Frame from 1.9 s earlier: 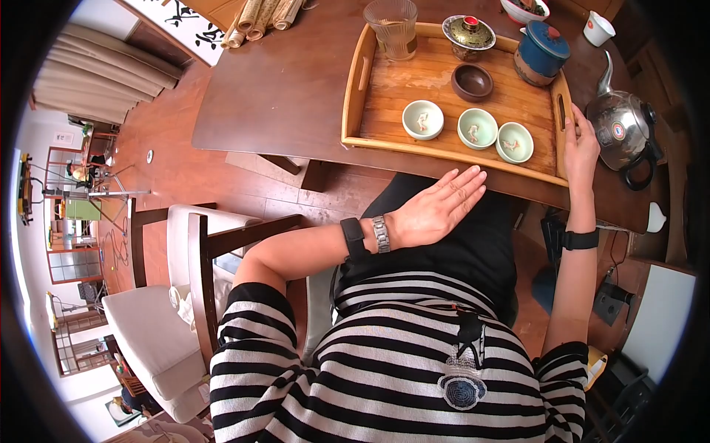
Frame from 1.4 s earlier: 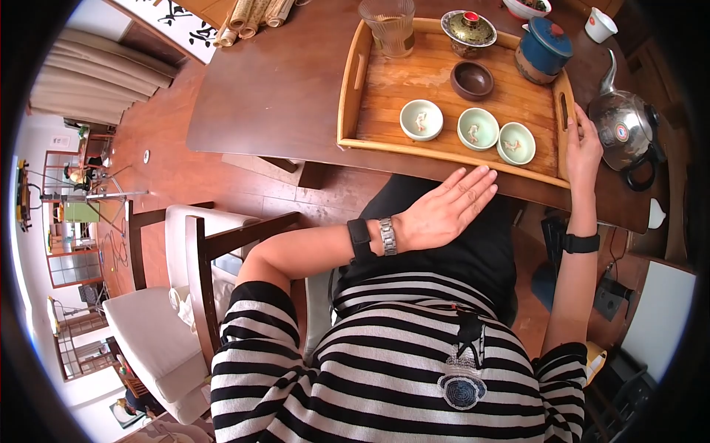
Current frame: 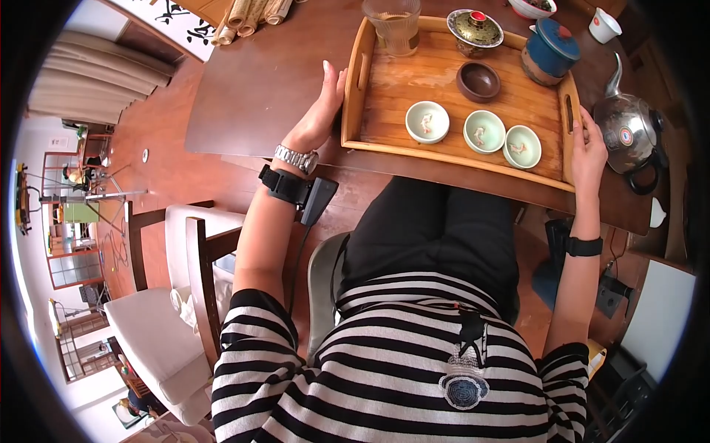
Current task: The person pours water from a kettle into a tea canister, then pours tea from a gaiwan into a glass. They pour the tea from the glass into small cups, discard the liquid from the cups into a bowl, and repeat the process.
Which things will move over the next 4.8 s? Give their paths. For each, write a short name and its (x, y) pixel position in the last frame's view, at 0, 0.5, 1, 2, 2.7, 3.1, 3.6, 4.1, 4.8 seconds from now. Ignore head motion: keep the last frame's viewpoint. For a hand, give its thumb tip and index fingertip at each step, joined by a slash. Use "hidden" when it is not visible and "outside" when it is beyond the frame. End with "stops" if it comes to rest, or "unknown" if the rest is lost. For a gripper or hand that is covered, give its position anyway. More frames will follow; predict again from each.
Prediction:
left hand: (326, 65)/(353, 75) (333, 58)/(360, 71) (359, 46)/(356, 54) (366, 55)/(351, 63) (367, 56)/(351, 62) unknown
right hand: (578, 122)/(581, 107) (578, 122)/(581, 107) (578, 123)/(581, 109) (553, 62)/(559, 25) (557, 37)/(557, 30) (563, 32)/(570, 29) (555, 32)/(561, 30) (550, 37)/(556, 31) (546, 59)/(557, 30)

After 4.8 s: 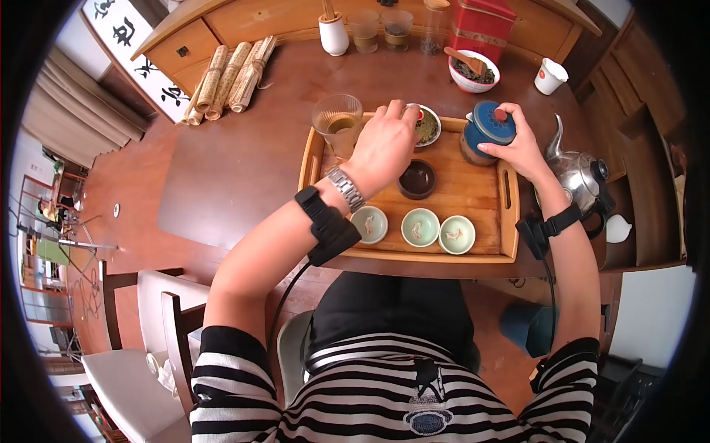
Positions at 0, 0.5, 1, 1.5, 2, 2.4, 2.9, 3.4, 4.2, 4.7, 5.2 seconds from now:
blue ceramic teapot: (484, 141) (484, 138) (484, 139) (471, 141) (440, 129) (425, 126) (422, 120) (412, 117) (409, 118) stops
blue teapot lid with red knob: (495, 121) (495, 122) (500, 117) (490, 119) (453, 107) (437, 107) (433, 105) (425, 103) stops
gold patterned gaiwan lid with white underside: (423, 124) (424, 126) (318, 96) (282, 115) (284, 120) (289, 117) (289, 117) (290, 116) (291, 116) hidden hidden
left hand: (413, 137)/(413, 112) (417, 123)/(418, 109) (294, 100)/(299, 81) (264, 127)/(268, 114) (266, 133)/(270, 118) stops
right hand: (481, 145)/(494, 110) (482, 148)/(496, 111) (484, 143)/(498, 105) (470, 145)/(484, 103) (446, 137)/(441, 93) (438, 134)/(422, 94) (439, 127)/(414, 94) (433, 121)/(403, 91) stops

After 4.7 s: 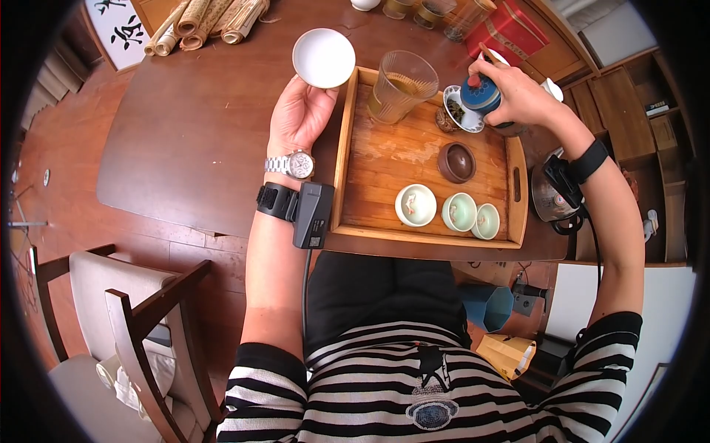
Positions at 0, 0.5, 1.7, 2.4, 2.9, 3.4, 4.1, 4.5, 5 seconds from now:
blue ceramic teapot: (493, 109) (494, 108) (509, 130) (526, 135) (526, 135) (526, 135) (526, 135) (526, 135) (517, 138)
blue teapot lid with red knob: (479, 91) (480, 90) (422, 109) (421, 111) (425, 116) (528, 120) (521, 128) stops
right hand: (492, 115)/(475, 77) (492, 114)/(476, 76) (503, 136)/(512, 103) (427, 122)/(431, 96) (430, 115)/(432, 107) (533, 115)/(533, 112) (528, 126)/(529, 120) (527, 129)/(533, 117) (510, 140)/(534, 119)

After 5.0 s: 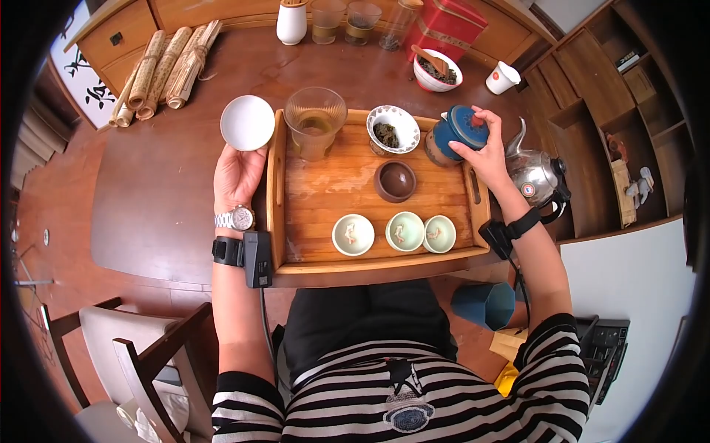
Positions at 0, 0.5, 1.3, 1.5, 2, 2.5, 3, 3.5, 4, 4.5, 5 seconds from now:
blue ceramic teapot: (451, 141) (450, 141) (449, 139) (450, 136) (435, 129) (422, 129) (414, 122) (414, 121) (413, 120) (420, 116) (421, 119)
blue teapot lid with red knob: (469, 126) (468, 125) (467, 123) (462, 115) (433, 108) (411, 110) (401, 104) (397, 105) (397, 103) (402, 100) (404, 104)
right hand: (452, 143)/(475, 113) (464, 127)/(478, 108) (445, 139)/(472, 111) (443, 134)/(465, 102) (428, 137)/(421, 96) (412, 138)/(394, 102) (403, 128)/(379, 96) stops

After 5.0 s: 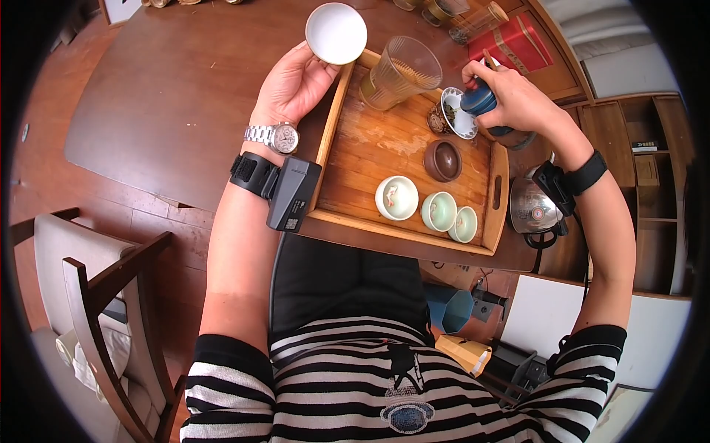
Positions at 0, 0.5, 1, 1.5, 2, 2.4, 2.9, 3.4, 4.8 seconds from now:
gold patterned gaiwan lid with white underside: (335, 33) (336, 33) (337, 32) (357, 20) (360, 29) (360, 35) stops
left hand: (313, 37)/(327, 31) (313, 36)/(327, 29) (311, 38)/(325, 32) (330, 27)/(345, 12) (334, 36)/(351, 18) (336, 45)/(351, 24) (338, 47)/(351, 26) (333, 45)/(347, 25) (332, 46)/(348, 25)

